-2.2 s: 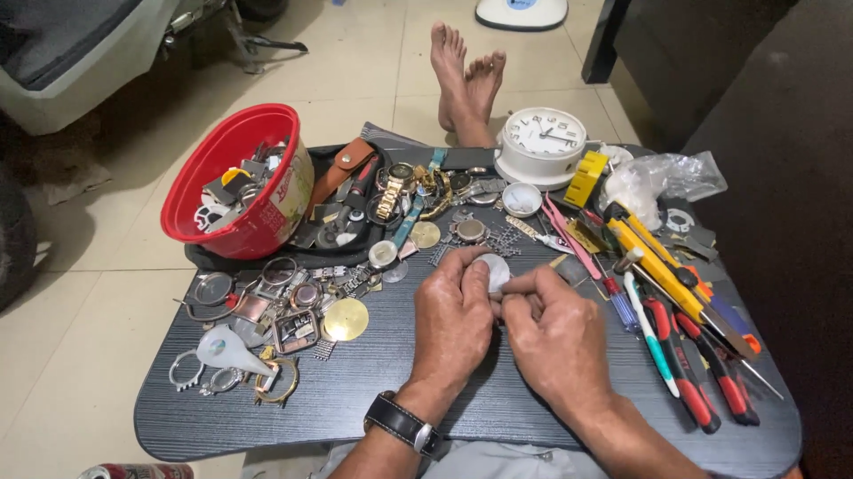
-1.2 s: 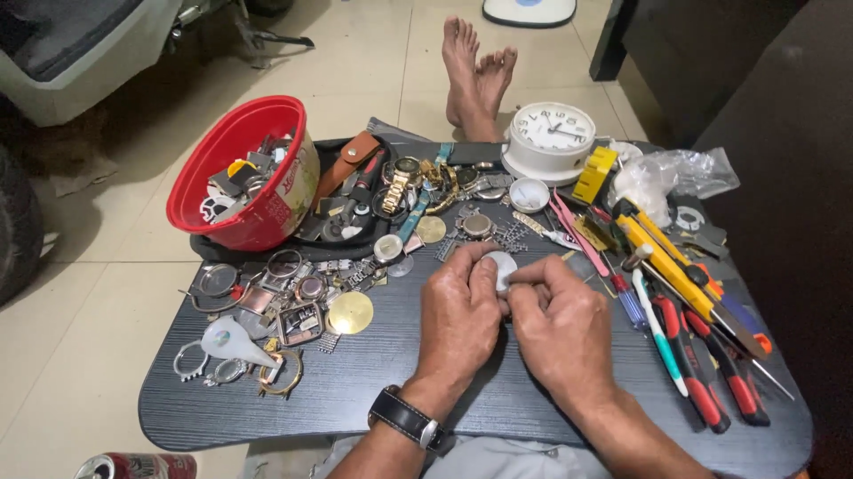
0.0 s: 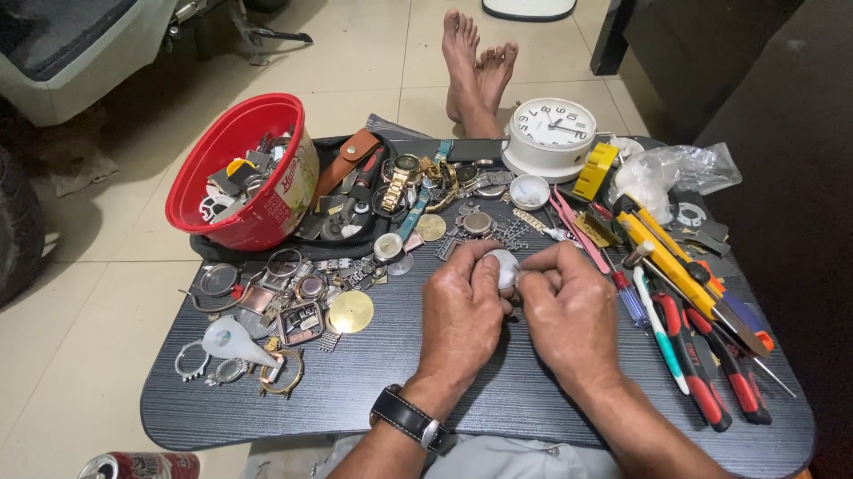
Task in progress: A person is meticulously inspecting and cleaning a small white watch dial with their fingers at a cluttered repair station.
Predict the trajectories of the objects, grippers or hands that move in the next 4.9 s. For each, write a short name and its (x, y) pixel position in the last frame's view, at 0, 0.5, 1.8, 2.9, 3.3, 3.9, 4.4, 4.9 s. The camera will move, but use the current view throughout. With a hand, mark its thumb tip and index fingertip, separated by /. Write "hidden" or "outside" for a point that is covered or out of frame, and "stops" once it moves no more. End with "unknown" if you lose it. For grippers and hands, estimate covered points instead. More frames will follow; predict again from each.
left hand: (487, 255)/(503, 245) (490, 257)/(506, 249) (487, 258)/(503, 248) (489, 253)/(487, 250) (485, 253)/(489, 257) (477, 249)/(485, 253) (489, 250)/(497, 258) (490, 255)/(493, 267)
right hand: (534, 278)/(524, 268) (530, 285)/(518, 278) (524, 285)/(516, 276) (524, 281)/(511, 274) (513, 295)/(499, 288) (517, 290)/(505, 279) (531, 282)/(523, 256) (533, 285)/(529, 252)

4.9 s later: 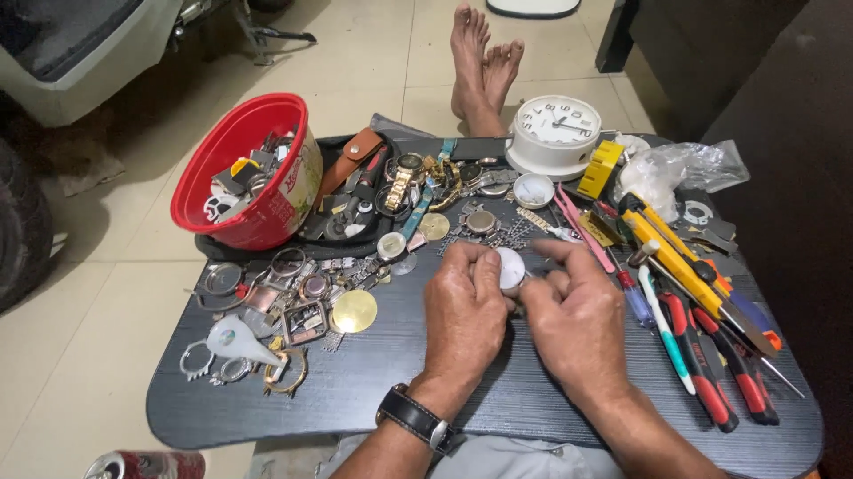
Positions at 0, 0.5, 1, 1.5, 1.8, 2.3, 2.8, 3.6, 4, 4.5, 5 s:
right hand: (536, 284)/(532, 251) (536, 287)/(530, 261) (536, 291)/(526, 272) (534, 288)/(528, 268) (534, 294)/(527, 279) (532, 299)/(525, 280) (535, 292)/(528, 275) (536, 292)/(530, 264) (526, 290)/(519, 270) (529, 297)/(520, 278) (528, 296)/(521, 281)

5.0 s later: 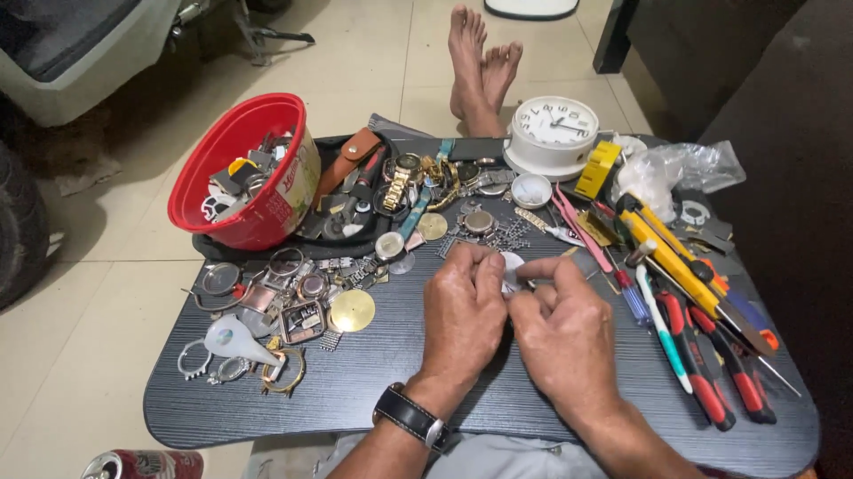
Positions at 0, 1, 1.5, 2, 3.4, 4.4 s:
small gray scraper piece: (525, 282) (528, 283) (549, 277) (538, 279) (553, 273) (554, 273)
left hand: (497, 258)/(500, 268) (493, 256)/(498, 264) (494, 254)/(503, 260) (489, 255)/(498, 257) (505, 268)/(514, 250) (503, 266)/(516, 254)
right hand: (528, 299)/(521, 284) (527, 300)/(520, 283) (548, 290)/(551, 270) (542, 296)/(539, 267) (543, 286)/(544, 264) (549, 287)/(551, 266)

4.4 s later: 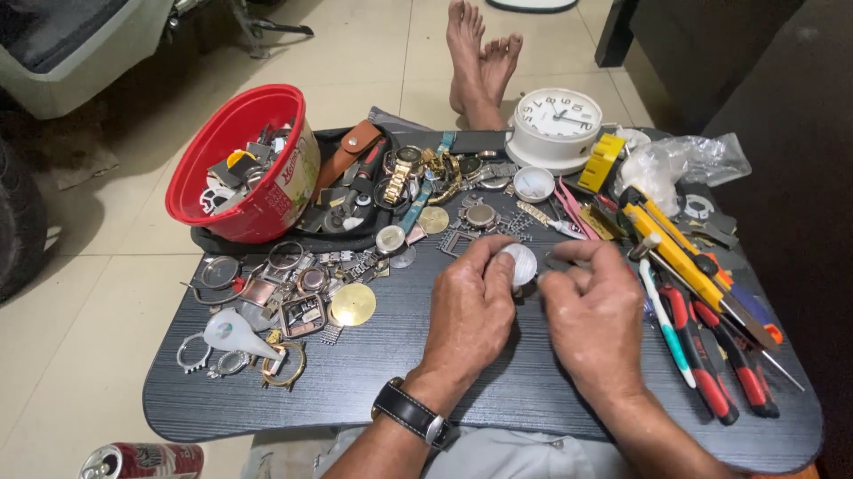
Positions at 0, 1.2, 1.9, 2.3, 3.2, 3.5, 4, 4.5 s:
small gray scraper piece: (556, 263) (543, 263) (538, 268) (536, 268) (541, 265) (543, 263) (539, 263) (538, 271)
right hand: (551, 278)/(553, 257) (544, 277)/(543, 258) (542, 284)/(539, 265) (544, 284)/(542, 265) (546, 280)/(547, 260) (547, 279)/(547, 260) (539, 280)/(544, 255) (537, 288)/(535, 269)

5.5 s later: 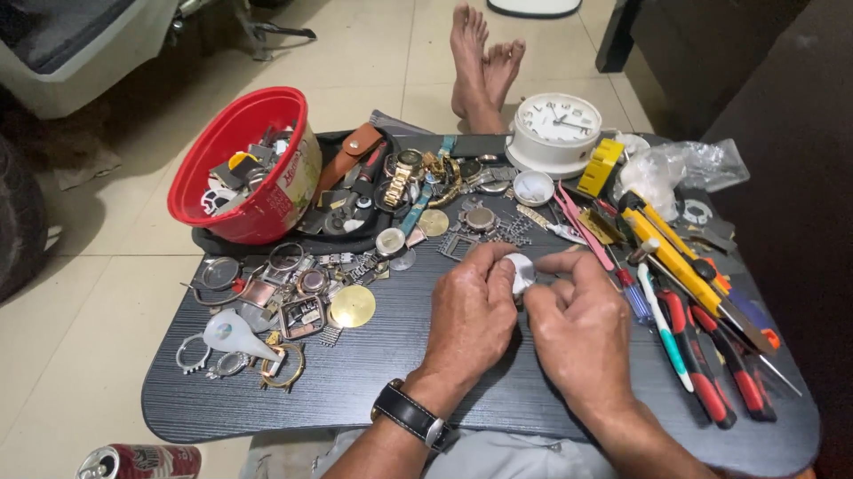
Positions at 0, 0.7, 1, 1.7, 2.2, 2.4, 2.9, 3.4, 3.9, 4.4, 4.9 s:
small gray scraper piece: (536, 275) (537, 271) (557, 258) (541, 272) (541, 270) (538, 272) (528, 274) (526, 275) (525, 275) (523, 284) (522, 282)
left hand: (505, 264)/(518, 251) (506, 265)/(519, 257) (499, 255)/(516, 245) (515, 263)/(514, 249) (526, 269)/(523, 243) (504, 260)/(499, 228) (505, 257)/(516, 245) (505, 258)/(521, 246) (498, 255)/(518, 243) stops
right hand: (540, 293)/(536, 274) (536, 281)/(543, 262) (552, 274)/(557, 248) (543, 280)/(535, 265) (548, 276)/(533, 263) (543, 281)/(534, 259) (543, 283)/(534, 281) (539, 285)/(530, 287) (535, 284)/(524, 272) (538, 289)/(527, 276) (539, 290)/(527, 289)

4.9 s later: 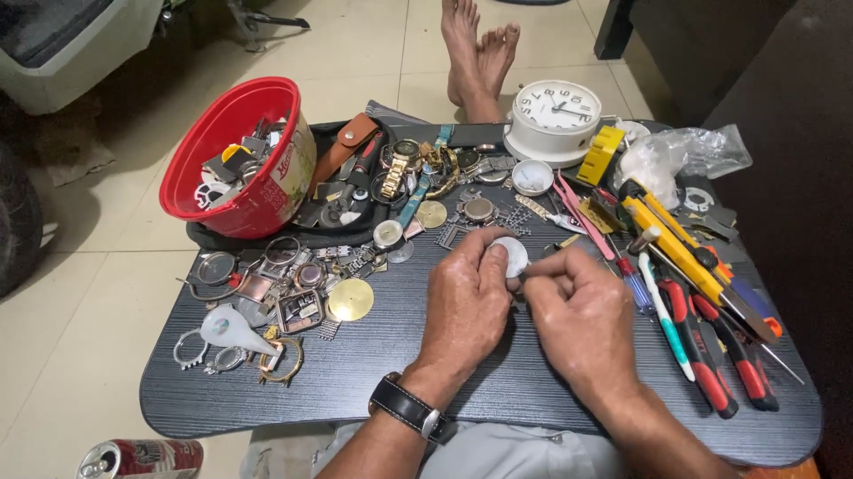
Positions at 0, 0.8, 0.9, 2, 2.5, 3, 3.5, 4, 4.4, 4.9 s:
right hand: (539, 283)/(527, 282) (542, 279)/(531, 280) (538, 287)/(528, 286) (545, 278)/(534, 266) (534, 291)/(522, 290) (532, 294)/(516, 292) (536, 275)/(522, 272) (539, 276)/(528, 263) (530, 284)/(517, 270) (534, 278)/(519, 263)

